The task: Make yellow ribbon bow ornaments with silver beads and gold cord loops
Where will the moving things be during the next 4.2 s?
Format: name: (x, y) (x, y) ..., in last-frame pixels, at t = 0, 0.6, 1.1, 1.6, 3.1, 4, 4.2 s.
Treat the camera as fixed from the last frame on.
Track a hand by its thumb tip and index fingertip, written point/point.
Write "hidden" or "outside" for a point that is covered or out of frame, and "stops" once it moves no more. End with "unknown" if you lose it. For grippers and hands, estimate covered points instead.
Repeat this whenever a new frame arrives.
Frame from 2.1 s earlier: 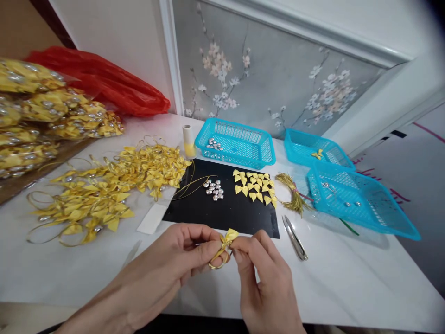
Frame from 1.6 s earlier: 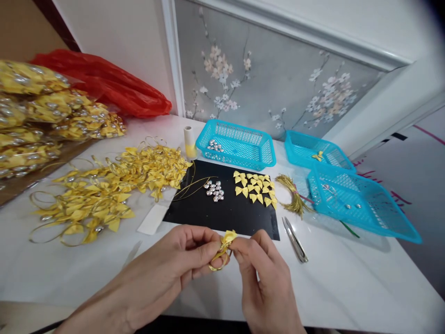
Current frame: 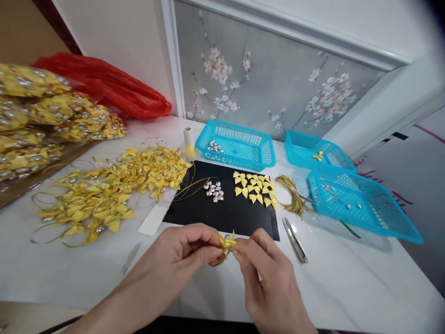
left hand: (223, 248)/(227, 260) (227, 244)/(225, 264) (231, 244)/(226, 259) (230, 250)/(223, 263) (212, 232)/(213, 251) (225, 240)/(233, 250) (224, 241)/(231, 242)
right hand: (244, 253)/(227, 258) (243, 251)/(224, 255) (241, 249)/(224, 254) (239, 250)/(226, 260) (263, 265)/(258, 246) (234, 230)/(234, 255) (234, 229)/(234, 255)

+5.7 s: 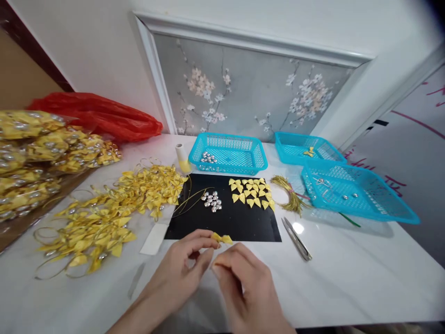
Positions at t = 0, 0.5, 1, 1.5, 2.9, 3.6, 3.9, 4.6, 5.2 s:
yellow ribbon bow with bead and gold loop: (222, 240) (219, 241) (220, 246) (221, 248) (218, 255) (222, 248) (227, 252) (227, 260) (221, 252)
sewing needle with yellow thread: hidden hidden hidden hidden hidden (248, 236) (268, 226) (251, 231) (237, 236)
left hand: (214, 247)/(223, 253) (222, 251)/(223, 259) (218, 256)/(221, 263) (221, 248)/(210, 267) (221, 254)/(224, 267) (219, 258)/(220, 271) (216, 259)/(217, 270) (218, 260)/(222, 274) (216, 254)/(221, 266)
right hand: (220, 266)/(210, 276) (219, 281)/(193, 270) (233, 252)/(218, 252) (234, 253)/(221, 263) (230, 253)/(221, 265) (260, 221)/(261, 228) (292, 213)/(296, 217) (232, 248)/(235, 259) (239, 240)/(234, 245)

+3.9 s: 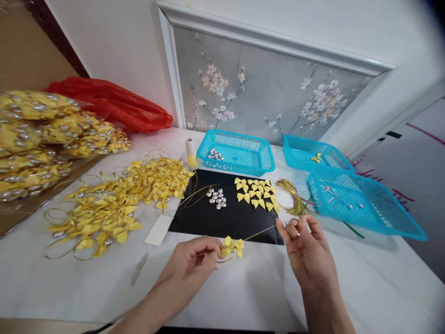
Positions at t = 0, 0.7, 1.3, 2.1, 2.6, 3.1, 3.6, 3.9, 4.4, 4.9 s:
yellow ribbon bow with bead and gold loop: (232, 248) (231, 256) (225, 247) (228, 243) (225, 248) (221, 253) (229, 264) (229, 261) (226, 256) (222, 249)
sewing needle with yellow thread: (274, 226) (255, 230) (241, 233) hidden hidden (248, 245) (280, 245) (283, 239) hidden hidden
left hand: (221, 254)/(222, 264) (223, 254)/(226, 269) (220, 249)/(224, 261) (227, 250)/(226, 261) (227, 248)/(225, 255) (223, 240)/(221, 244) (214, 245)/(211, 255) (227, 262)/(228, 254) (222, 253)/(227, 263) (219, 245)/(223, 255)
right hand: (300, 215)/(302, 220) (236, 245)/(239, 256) (244, 238)/(237, 242) (233, 244)/(233, 261) (237, 257)/(226, 270) (253, 248)/(246, 252) (294, 240)/(290, 236) (298, 231)/(293, 231) (320, 241)/(315, 251) (386, 262)/(379, 257)

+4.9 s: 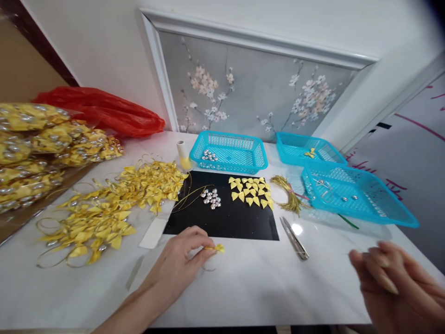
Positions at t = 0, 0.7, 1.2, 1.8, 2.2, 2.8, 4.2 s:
yellow ribbon bow with bead and gold loop: (215, 250) (213, 260) (215, 258) (217, 260) (219, 261) (217, 261) (228, 260)
metal thread snips: (295, 238) (292, 234) (272, 246) (235, 268) (235, 266) (235, 269) (294, 242)
left hand: (212, 245)/(216, 255) (211, 258)/(216, 259) (214, 261)/(220, 258) (216, 265)/(221, 264) (218, 266)/(223, 269) (216, 268)/(223, 266) (214, 248)/(222, 243)
right hand: (372, 252)/(367, 247) (291, 236)/(289, 239) unknown

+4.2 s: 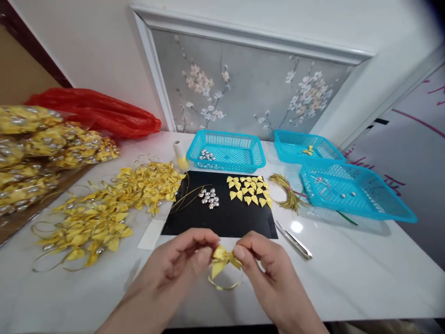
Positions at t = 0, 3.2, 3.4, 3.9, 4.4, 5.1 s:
sewing needle with yellow thread: (257, 270) (257, 270) (257, 270) hidden hidden (236, 311)
left hand: (211, 248)/(219, 243) (121, 229)/(128, 216) (156, 239)/(158, 235) (153, 269)/(162, 258) (155, 265)/(155, 243) (163, 276)/(174, 245)
right hand: (234, 247)/(236, 271) (273, 254)/(268, 256) (278, 261)/(271, 264) (261, 282)/(255, 286) (264, 280)/(255, 282) (231, 266)/(232, 280)

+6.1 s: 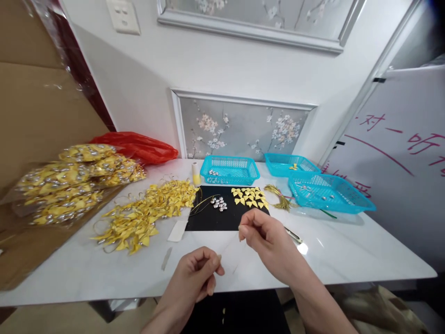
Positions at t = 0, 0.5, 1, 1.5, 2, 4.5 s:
sewing needle with yellow thread: (234, 243) (237, 277) (246, 300) (240, 301) (250, 305) hidden
small yellow ribbon bow: (239, 200) (239, 200) (239, 200) (239, 200) (239, 200) (254, 221)
left hand: (226, 252)/(221, 270) (197, 257)/(192, 269) (233, 290)/(236, 314) (227, 281)/(221, 294) (221, 297)/(198, 295) (255, 214)/(252, 216)
right hand: (242, 226)/(243, 236) (242, 271)/(238, 284) (239, 287)/(238, 302) (241, 295)/(241, 311) (247, 292)/(257, 316) unknown

